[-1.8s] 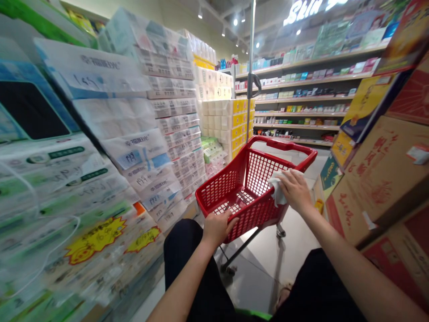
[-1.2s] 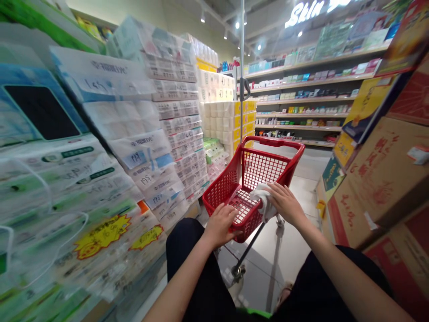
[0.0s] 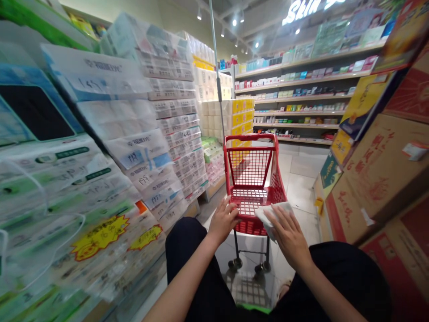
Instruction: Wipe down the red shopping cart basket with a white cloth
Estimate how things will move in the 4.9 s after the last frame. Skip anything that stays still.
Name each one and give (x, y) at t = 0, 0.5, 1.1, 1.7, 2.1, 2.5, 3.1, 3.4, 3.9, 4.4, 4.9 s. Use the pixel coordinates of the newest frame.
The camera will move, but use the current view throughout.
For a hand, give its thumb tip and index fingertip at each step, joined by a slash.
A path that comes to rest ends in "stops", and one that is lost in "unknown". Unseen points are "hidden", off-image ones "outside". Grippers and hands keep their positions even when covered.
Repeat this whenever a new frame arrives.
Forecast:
white cloth: (271, 217) (255, 221) (252, 223) (243, 207) (230, 185) (239, 195) (232, 187) (222, 174) (244, 199) (221, 185) (223, 191)
left hand: (241, 219)/(240, 214) (234, 217)/(240, 206) (252, 226)/(265, 219) (253, 224)/(260, 217) (236, 196)/(241, 189) (244, 210)/(250, 203) (238, 201)/(244, 193) (221, 186)/(231, 179) (247, 215)/(258, 207) (225, 197)/(235, 190) (225, 203)/(237, 196)
right hand: (273, 227)/(266, 212) (265, 223)/(261, 205) (277, 226)/(276, 202) (261, 230)/(259, 202) (259, 231)/(258, 207) (257, 226)/(260, 225) (264, 228)/(264, 225) (273, 229)/(271, 226) (272, 227)/(271, 226) (257, 226)/(258, 225) (263, 230)/(264, 214)

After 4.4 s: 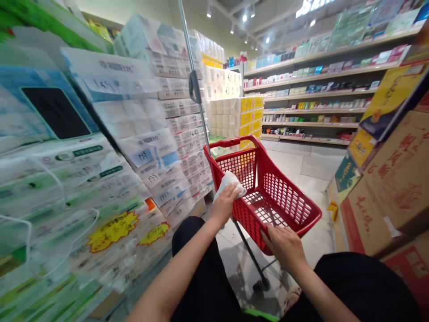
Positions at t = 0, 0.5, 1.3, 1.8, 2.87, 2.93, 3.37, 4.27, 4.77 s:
red shopping cart: (259, 194) (255, 193) (244, 190) (244, 189) (243, 192) (243, 192) (243, 190) (243, 188) (247, 188)
white cloth: (229, 186) (230, 192) (239, 220) (250, 224) (282, 226) (278, 229) (264, 239) (261, 230) (266, 204)
left hand: (232, 198)/(242, 191) (232, 204)/(244, 198) (255, 240)/(256, 221) (266, 249)/(273, 222) (243, 213)/(245, 206) (241, 213)/(244, 205) (232, 210)/(233, 196) (252, 215)/(246, 197) (262, 228)/(248, 199)
right hand: (266, 230)/(267, 230) (272, 236)/(274, 218) (266, 226)/(272, 221) (280, 218)/(273, 201) (284, 223)/(278, 216) (279, 227)/(273, 219) (267, 233)/(258, 222) (262, 231)/(249, 222) (272, 201)/(262, 194)

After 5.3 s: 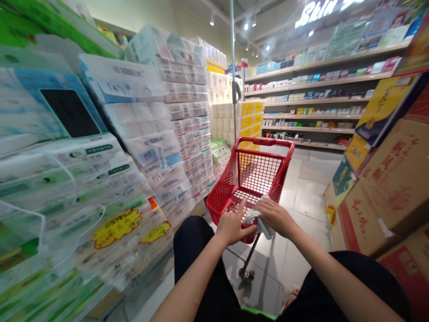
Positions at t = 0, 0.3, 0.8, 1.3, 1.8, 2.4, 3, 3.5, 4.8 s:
red shopping cart: (250, 190) (251, 190) (255, 191) (261, 192) (259, 191) (258, 191) (262, 191) (266, 190) (260, 190)
white cloth: (261, 218) (269, 200) (256, 202) (293, 184) (298, 180) (272, 200) (261, 212) (280, 201) (287, 218)
left hand: (255, 228)/(244, 201) (254, 229)/(244, 203) (247, 216)/(245, 196) (239, 214)/(244, 203) (239, 216)/(244, 206) (244, 218)/(245, 199) (246, 219)/(252, 196) (248, 234)/(238, 217) (253, 224)/(255, 212)
right hand: (260, 215)/(254, 209) (268, 200)/(263, 194) (261, 211)/(251, 197) (292, 190)/(287, 178) (303, 180)/(296, 170) (273, 202)/(265, 191) (260, 221)/(251, 207) (279, 204)/(273, 193) (290, 229)/(285, 212)

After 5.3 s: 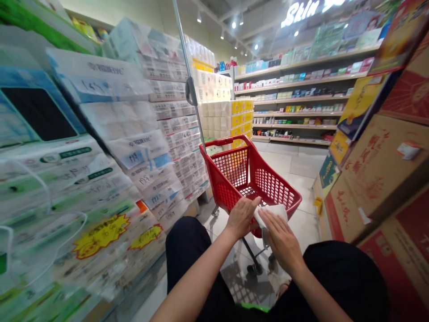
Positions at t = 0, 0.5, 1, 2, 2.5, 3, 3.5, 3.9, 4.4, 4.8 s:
white cloth: (271, 217) (283, 213) (293, 205) (294, 192) (274, 197) (259, 191) (263, 199) (239, 193) (214, 182) (225, 189)
left hand: (262, 224)/(260, 199) (252, 202)/(254, 195) (240, 195)/(244, 186) (250, 202)/(257, 186) (244, 205)/(252, 186) (250, 208)/(255, 187) (258, 199)/(256, 185) (256, 203)/(263, 192) (227, 192)/(229, 178) (235, 196)/(236, 186)
right hand: (268, 230)/(261, 212) (274, 220)/(269, 204) (287, 213)/(285, 198) (288, 197)/(287, 185) (274, 202)/(272, 188) (253, 206)/(250, 189) (287, 202)/(284, 191) (282, 207)/(281, 196) (277, 210)/(277, 197) (266, 221)/(270, 200)

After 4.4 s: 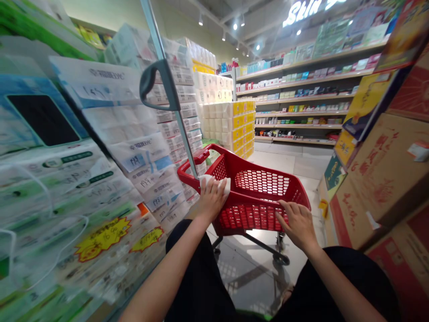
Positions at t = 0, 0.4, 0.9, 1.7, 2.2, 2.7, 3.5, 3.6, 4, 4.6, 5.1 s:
red shopping cart: (245, 191) (240, 192) (237, 190) (241, 191) (241, 190) (239, 187) (237, 189) stops
white cloth: (214, 185) (225, 192) (236, 202) (220, 187) (225, 209) (251, 220) (261, 194) (259, 190) (258, 200) (252, 216) (232, 221)
left hand: (227, 196)/(229, 181) (236, 199)/(236, 189) (247, 208)/(248, 200) (226, 197)/(230, 193) (244, 228)/(243, 210) (249, 217)/(248, 200) (240, 221)/(236, 224) (239, 223)/(235, 226) (239, 222)/(235, 222) (242, 223)/(242, 208) (254, 222)/(258, 210)
right hand: (278, 214)/(279, 201) (267, 226)/(270, 204) (275, 220)/(271, 208) (270, 222)/(266, 215) (261, 220)/(258, 213) (255, 217)/(250, 202) (268, 196)/(258, 188) (267, 191)/(257, 184) (267, 209)/(256, 198) (249, 231)/(237, 217) (260, 221)/(255, 206)

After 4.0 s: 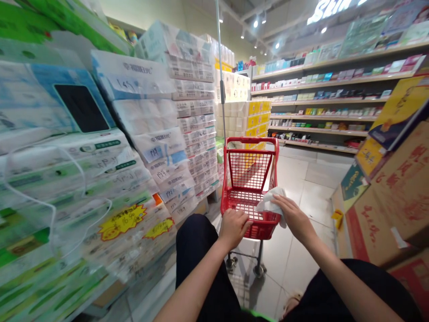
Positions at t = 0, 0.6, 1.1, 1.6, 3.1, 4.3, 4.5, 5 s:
red shopping cart: (251, 190) (253, 188) (249, 188) (251, 188) (260, 188) (273, 192) stops
white cloth: (273, 202) (267, 218) (245, 220) (239, 215) (264, 218) (251, 188) (243, 177) (272, 201)
left hand: (252, 222)/(248, 222) (257, 224)/(257, 209) (268, 224)/(273, 213) (239, 218)/(251, 210) (262, 223)/(265, 216) (247, 197)/(257, 190) (243, 186)/(249, 181) (277, 216)/(282, 205)
right hand: (282, 212)/(271, 201) (263, 233)/(252, 217) (275, 224)/(270, 208) (279, 221)/(276, 207) (277, 224)/(275, 209) (281, 227)/(282, 229) (282, 229)/(281, 228) (290, 223)/(290, 219)

